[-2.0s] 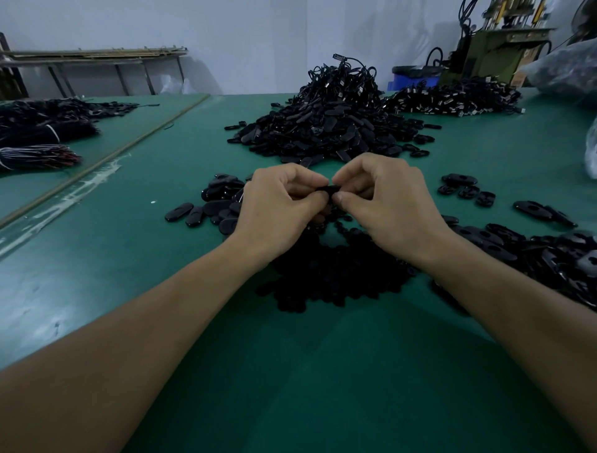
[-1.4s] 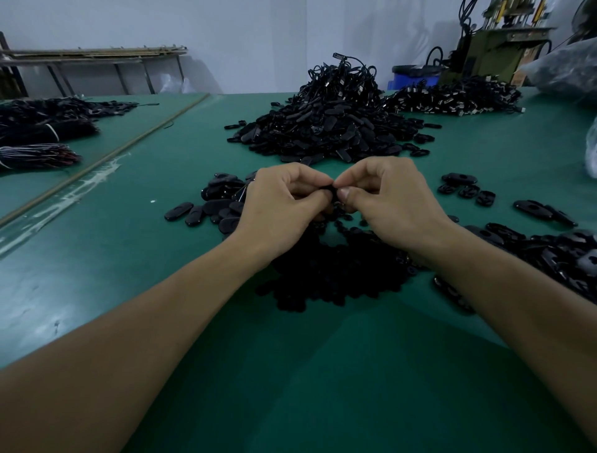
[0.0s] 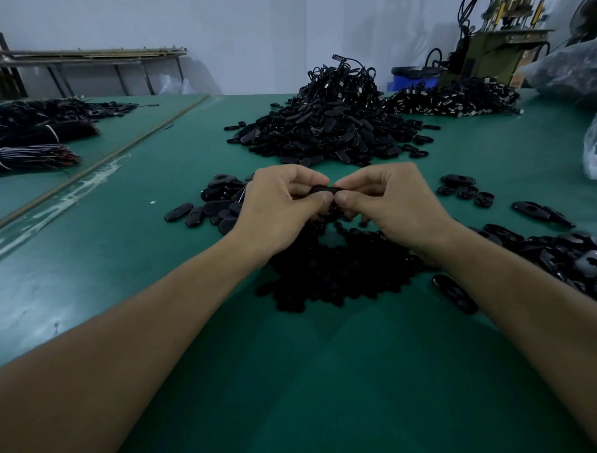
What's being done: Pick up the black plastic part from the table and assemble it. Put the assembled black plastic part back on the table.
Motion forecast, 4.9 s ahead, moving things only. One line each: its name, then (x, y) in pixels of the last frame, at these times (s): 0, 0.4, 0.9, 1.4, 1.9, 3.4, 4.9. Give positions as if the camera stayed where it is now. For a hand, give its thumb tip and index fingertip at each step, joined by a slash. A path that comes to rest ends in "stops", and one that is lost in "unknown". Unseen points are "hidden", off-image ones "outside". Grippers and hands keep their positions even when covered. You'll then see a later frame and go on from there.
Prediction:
black oval plastic shell: hidden hidden hidden (268, 181) (259, 185) (318, 167) (317, 180)
left hand: (329, 196)/(327, 183) (329, 198)/(328, 187) (326, 198)/(324, 191) (280, 173)/(286, 178) (269, 179)/(273, 177) (322, 182)/(322, 166) (312, 187)/(316, 170)
right hand: (336, 196)/(332, 190) (336, 194)/(336, 192) (334, 195)/(330, 195) (359, 209)/(379, 214) (373, 210)/(364, 210) (336, 196)/(330, 196) (346, 199)/(334, 198)

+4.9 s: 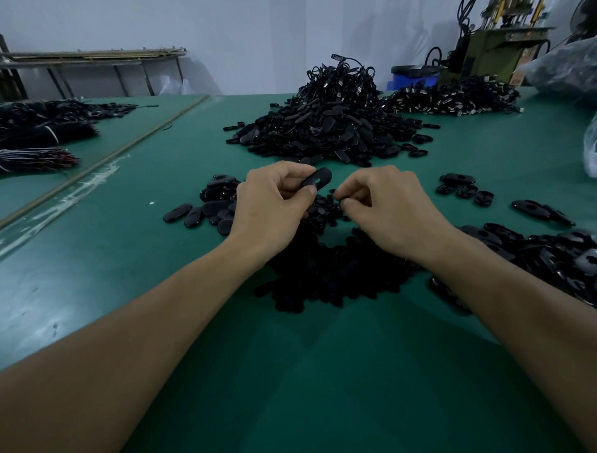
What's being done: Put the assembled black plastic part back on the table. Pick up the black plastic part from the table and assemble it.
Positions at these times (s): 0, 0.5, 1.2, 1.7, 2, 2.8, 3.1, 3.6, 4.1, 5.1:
black oval plastic shell: (316, 179) (323, 186) (325, 188) (326, 188) (325, 191) (324, 190) (323, 190) (322, 189) hidden hidden
black oval plastic shell: hidden hidden hidden hidden hidden hidden hidden hidden (296, 179) (306, 187)
left hand: (310, 187)/(315, 170) (322, 195)/(327, 181) (326, 197)/(328, 180) (326, 198)/(328, 181) (330, 201)/(333, 185) (329, 195)/(333, 187) (326, 199)/(327, 186) (323, 199)/(325, 188) (294, 174)/(301, 167) (322, 186)/(329, 176)
right hand: (345, 198)/(333, 197) (337, 183)/(336, 179) (337, 185)/(331, 183) (337, 183)/(332, 183) (337, 191)/(333, 190) (337, 192)/(334, 185) (333, 192)/(336, 190) (332, 190)/(333, 190) (372, 187)/(355, 177) (334, 192)/(327, 179)

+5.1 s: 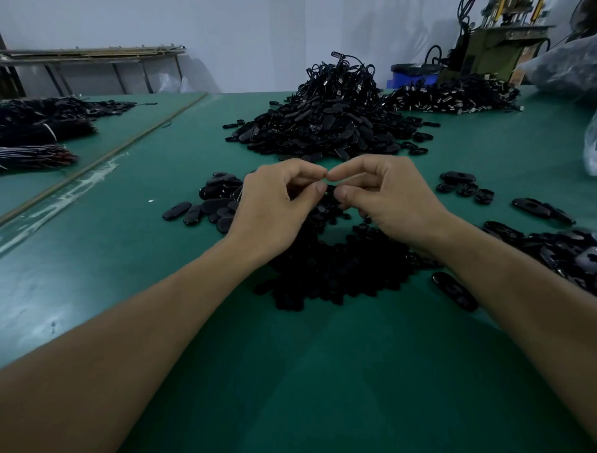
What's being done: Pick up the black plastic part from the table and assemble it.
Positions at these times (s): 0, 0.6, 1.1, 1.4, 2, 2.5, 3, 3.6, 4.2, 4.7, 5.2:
black oval plastic shell: (306, 185) (315, 184) (312, 184) (313, 186) (313, 186) (320, 184) (321, 182) (322, 183) (324, 179) (317, 183) (322, 186)
left hand: (322, 184)/(329, 174) (306, 175)/(309, 172) (303, 185)/(304, 172) (304, 186)/(308, 175) (304, 188)/(306, 179) (323, 189)/(322, 179) (324, 189)/(323, 177) (326, 192)/(325, 176) (322, 188)/(323, 175) (310, 188)/(311, 176) (324, 193)/(327, 181)
right hand: (334, 190)/(327, 177) (323, 220)/(328, 218) (339, 200)/(342, 212) (336, 200)/(338, 205) (331, 196)/(324, 196) (333, 182)/(324, 179) (335, 182)/(329, 182) (335, 184)/(330, 183) (339, 175)/(329, 170) (339, 180)/(333, 171) (337, 183)/(327, 179)

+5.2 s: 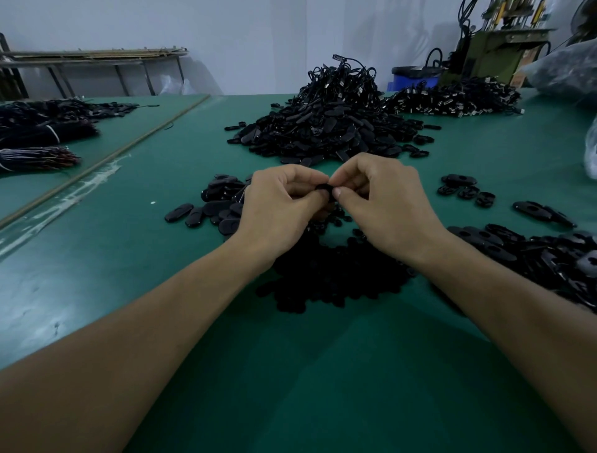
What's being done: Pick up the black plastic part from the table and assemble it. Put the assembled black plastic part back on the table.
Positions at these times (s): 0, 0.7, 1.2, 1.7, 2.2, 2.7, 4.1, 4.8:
black oval plastic shell: hidden hidden hidden hidden hidden hidden (331, 187) (311, 182)
left hand: (325, 195)/(329, 183) (330, 200)/(333, 188) (323, 195)/(320, 186) (327, 197)/(323, 185) (328, 196)/(324, 187) (320, 189)/(319, 181) (324, 185)/(329, 177) (303, 179)/(304, 178)
right hand: (339, 186)/(329, 182) (338, 190)/(332, 189) (335, 192)/(325, 190) (335, 193)/(329, 186) (335, 188)/(333, 188) (355, 171)/(338, 164) (335, 179)/(326, 177) (323, 223)/(336, 226)

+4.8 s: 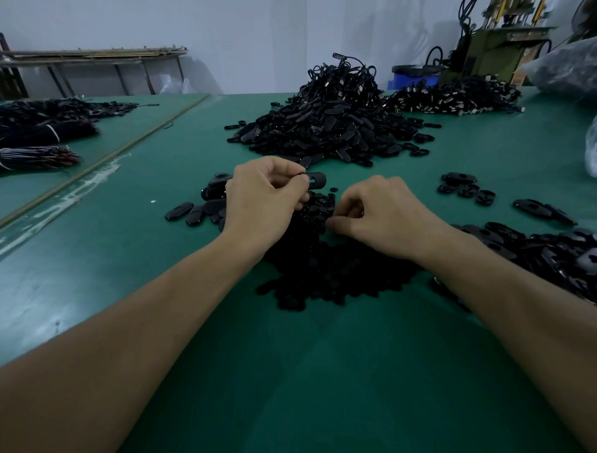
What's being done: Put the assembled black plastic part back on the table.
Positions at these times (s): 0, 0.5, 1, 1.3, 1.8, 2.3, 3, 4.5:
black oval plastic shell: (311, 180) (310, 178) (311, 184) (313, 184) (322, 185) (328, 186) (326, 184) (323, 187)
left hand: (303, 177)/(304, 176) (303, 179)/(301, 175) (304, 182)/(303, 176) (306, 183)/(305, 178) (319, 191)/(317, 183) (328, 191)/(325, 182) stops
right hand: (323, 221)/(336, 224) (338, 225)/(336, 227) (344, 191)/(347, 206) (340, 187)/(331, 189) (337, 177)/(323, 174) (342, 182)/(331, 182) (336, 182)/(330, 181) (336, 186)/(328, 167)

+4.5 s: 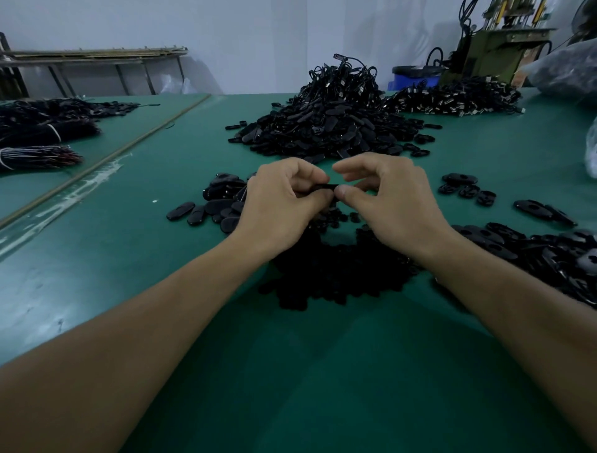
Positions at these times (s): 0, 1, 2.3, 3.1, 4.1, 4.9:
left hand: (329, 193)/(325, 182) (328, 190)/(323, 181) (327, 192)/(329, 180) (330, 200)/(328, 186) (334, 199)/(331, 186) (334, 199)/(333, 192)
right hand: (338, 186)/(330, 168) (339, 187)/(332, 174) (341, 183)/(334, 182) (339, 190)/(327, 187) (341, 196)/(340, 188) (338, 195)/(336, 194)

